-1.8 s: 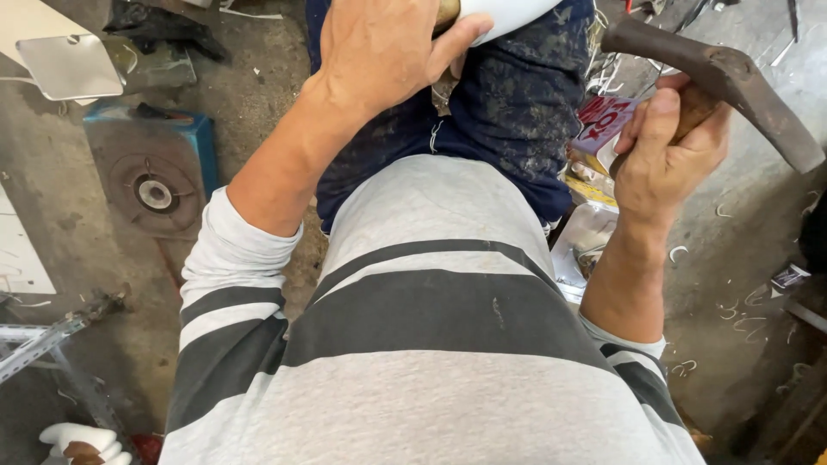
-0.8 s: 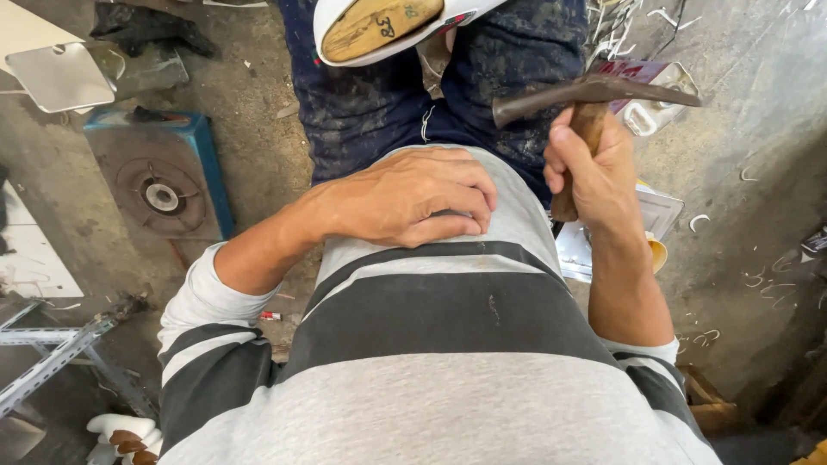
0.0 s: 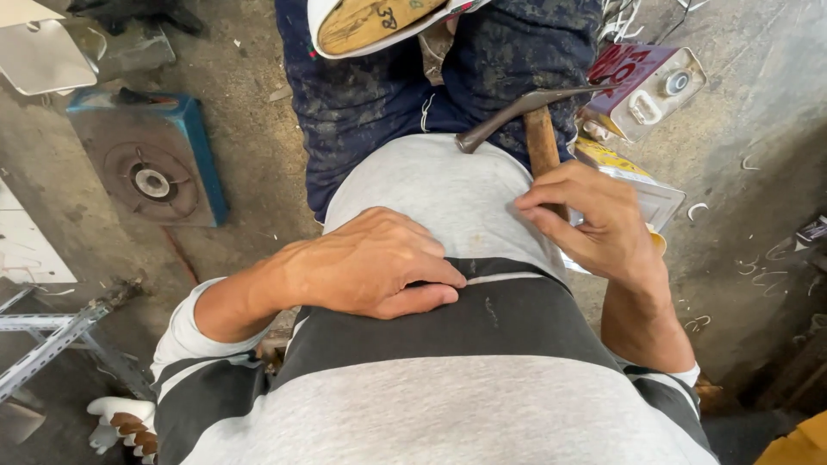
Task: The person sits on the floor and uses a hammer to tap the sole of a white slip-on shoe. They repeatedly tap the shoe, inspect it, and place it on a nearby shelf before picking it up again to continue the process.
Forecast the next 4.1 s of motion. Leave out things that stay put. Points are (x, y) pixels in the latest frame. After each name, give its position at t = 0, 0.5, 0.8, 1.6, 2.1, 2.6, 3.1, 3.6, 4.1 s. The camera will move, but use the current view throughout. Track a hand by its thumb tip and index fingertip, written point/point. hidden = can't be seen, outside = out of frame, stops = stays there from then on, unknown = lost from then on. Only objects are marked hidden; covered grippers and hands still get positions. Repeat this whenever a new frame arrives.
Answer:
left hand: (456, 300)/(439, 293) (455, 294)/(458, 289) (451, 289)/(457, 285) (481, 194)/(475, 187) (481, 165)/(479, 168) (483, 129)/(487, 142) stops
right hand: (523, 210)/(517, 204) (494, 241)/(473, 234) (476, 238)/(461, 238) (511, 187)/(507, 177) (523, 178)/(518, 175) (524, 157)/(524, 151) (519, 163)/(510, 161) (524, 181)/(509, 192) (520, 185)/(501, 192)

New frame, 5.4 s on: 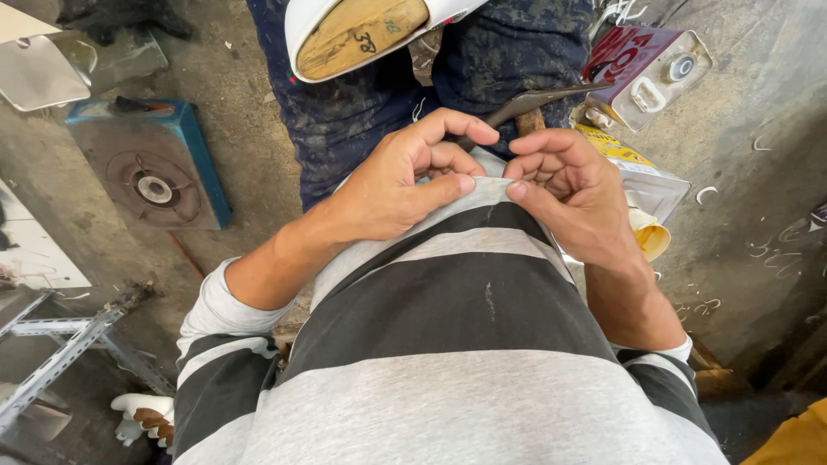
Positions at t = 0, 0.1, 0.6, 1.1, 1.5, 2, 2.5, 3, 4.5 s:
hammer with wooden handle: (527, 107) (527, 107) (528, 115) (699, 90) (743, 9) outside outside (562, 27) outside
white slip-on shoe on wooden last: (377, 28) (377, 28) (377, 28) outside outside outside outside outside outside
left hand: (468, 185)/(492, 138) (465, 182)/(492, 132) (408, 75)/outside (417, 6)/outside outside outside outside outside outside
right hand: (512, 189)/(518, 143) (512, 185)/(516, 142) (510, 149)/(550, 120) (655, 104)/(647, 97) (675, 18)/outside outside outside (537, 28)/(541, 12) outside

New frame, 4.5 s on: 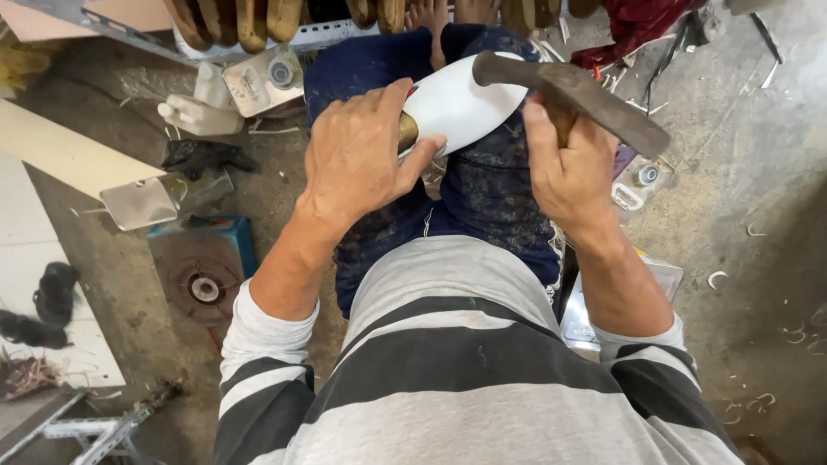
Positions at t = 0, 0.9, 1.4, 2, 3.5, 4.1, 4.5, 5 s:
hammer with wooden handle: (569, 97) (540, 151) (616, 140) (592, 107) (536, 78) (514, 195) (547, 149) (550, 136)
right hand: (526, 111)/(526, 121) (522, 151)/(530, 137) (579, 134)/(584, 132) (556, 109)/(571, 102) (511, 105)/(513, 92) (497, 195)/(503, 181) (529, 152)/(540, 139) (535, 124)/(550, 122)

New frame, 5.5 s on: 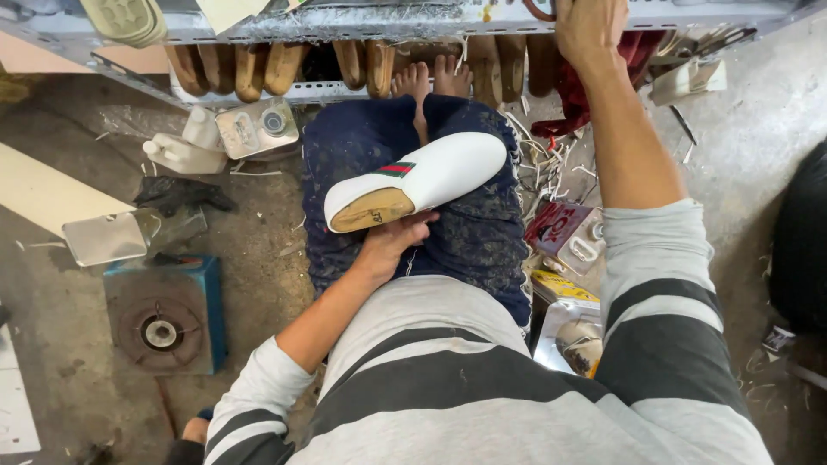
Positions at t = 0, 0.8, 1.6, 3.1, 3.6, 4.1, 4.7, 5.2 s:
hammer with wooden handle: (542, 135) (569, 37) stops
white slip-on shoe on wooden last: (413, 182) (416, 180) (404, 177) (409, 181) (442, 194) (375, 186) (384, 202) (382, 213)
left hand: (425, 226)/(415, 193) (373, 145)/(428, 131) (360, 155)/(415, 141) (412, 190)/(399, 136) (466, 224)/(431, 151) (337, 151)/(355, 143) (328, 163)/(350, 159) (327, 175)/(352, 170)
right hand: outside/(572, 5) (501, 115)/(494, 105) (497, 112)/(489, 104) (479, 185)/(478, 159) (457, 237)/(435, 176) (519, 192)/(516, 172) (501, 220)/(496, 205) (479, 334)/(464, 319)

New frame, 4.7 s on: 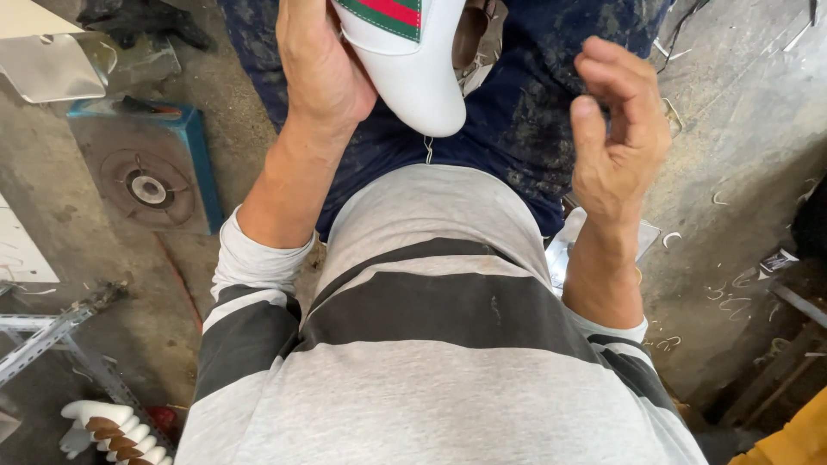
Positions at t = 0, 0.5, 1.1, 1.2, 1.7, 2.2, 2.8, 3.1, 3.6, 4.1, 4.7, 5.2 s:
white slip-on shoe on wooden last: (407, 54) (402, 71) (549, 112) (513, 86) hidden hidden hidden hidden hidden hidden hidden hidden
left hand: outside outside (515, 169)/(519, 26) (512, 254)/(573, 229) (380, 108)/(350, 37) (398, 175)/(407, 163) (462, 211)/(458, 197) (471, 204)/(463, 203) (510, 163)/(495, 141) (525, 181)/(483, 194) (502, 165)/(482, 187) (513, 164)/(487, 185)
right hand: (579, 103)/(576, 78) (509, 251)/(493, 231) (592, 163)/(543, 107) (596, 149)/(527, 98) unknown

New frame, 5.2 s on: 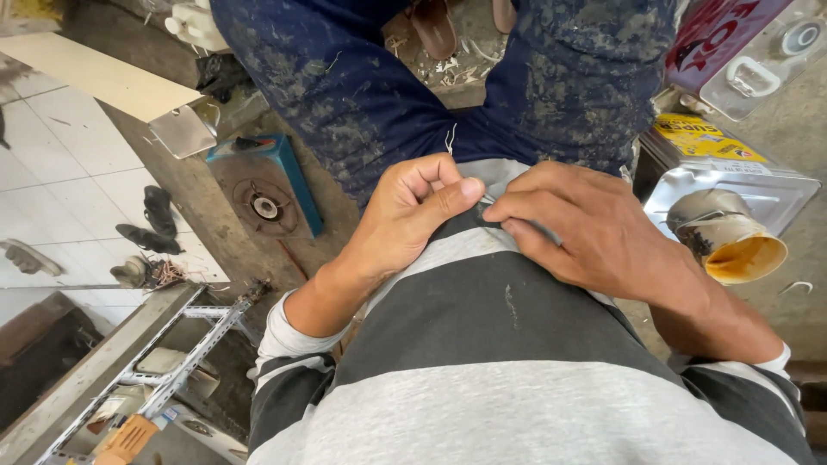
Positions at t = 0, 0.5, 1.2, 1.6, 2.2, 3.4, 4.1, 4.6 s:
white slip-on shoe on wooden last: hidden hidden hidden hidden hidden outside (426, 77) (390, 49)
left hand: (476, 185)/(455, 209) (486, 177)/(457, 205) (484, 172)/(453, 200) (483, 167)/(454, 199) (486, 195)/(493, 160) outside (448, 132)/(421, 37) (419, 94)/(426, 81)
right hand: (509, 217)/(493, 211) (509, 210)/(507, 215) (512, 208)/(507, 205) (509, 205)/(500, 200) (577, 98)/(585, 75) outside outside outside

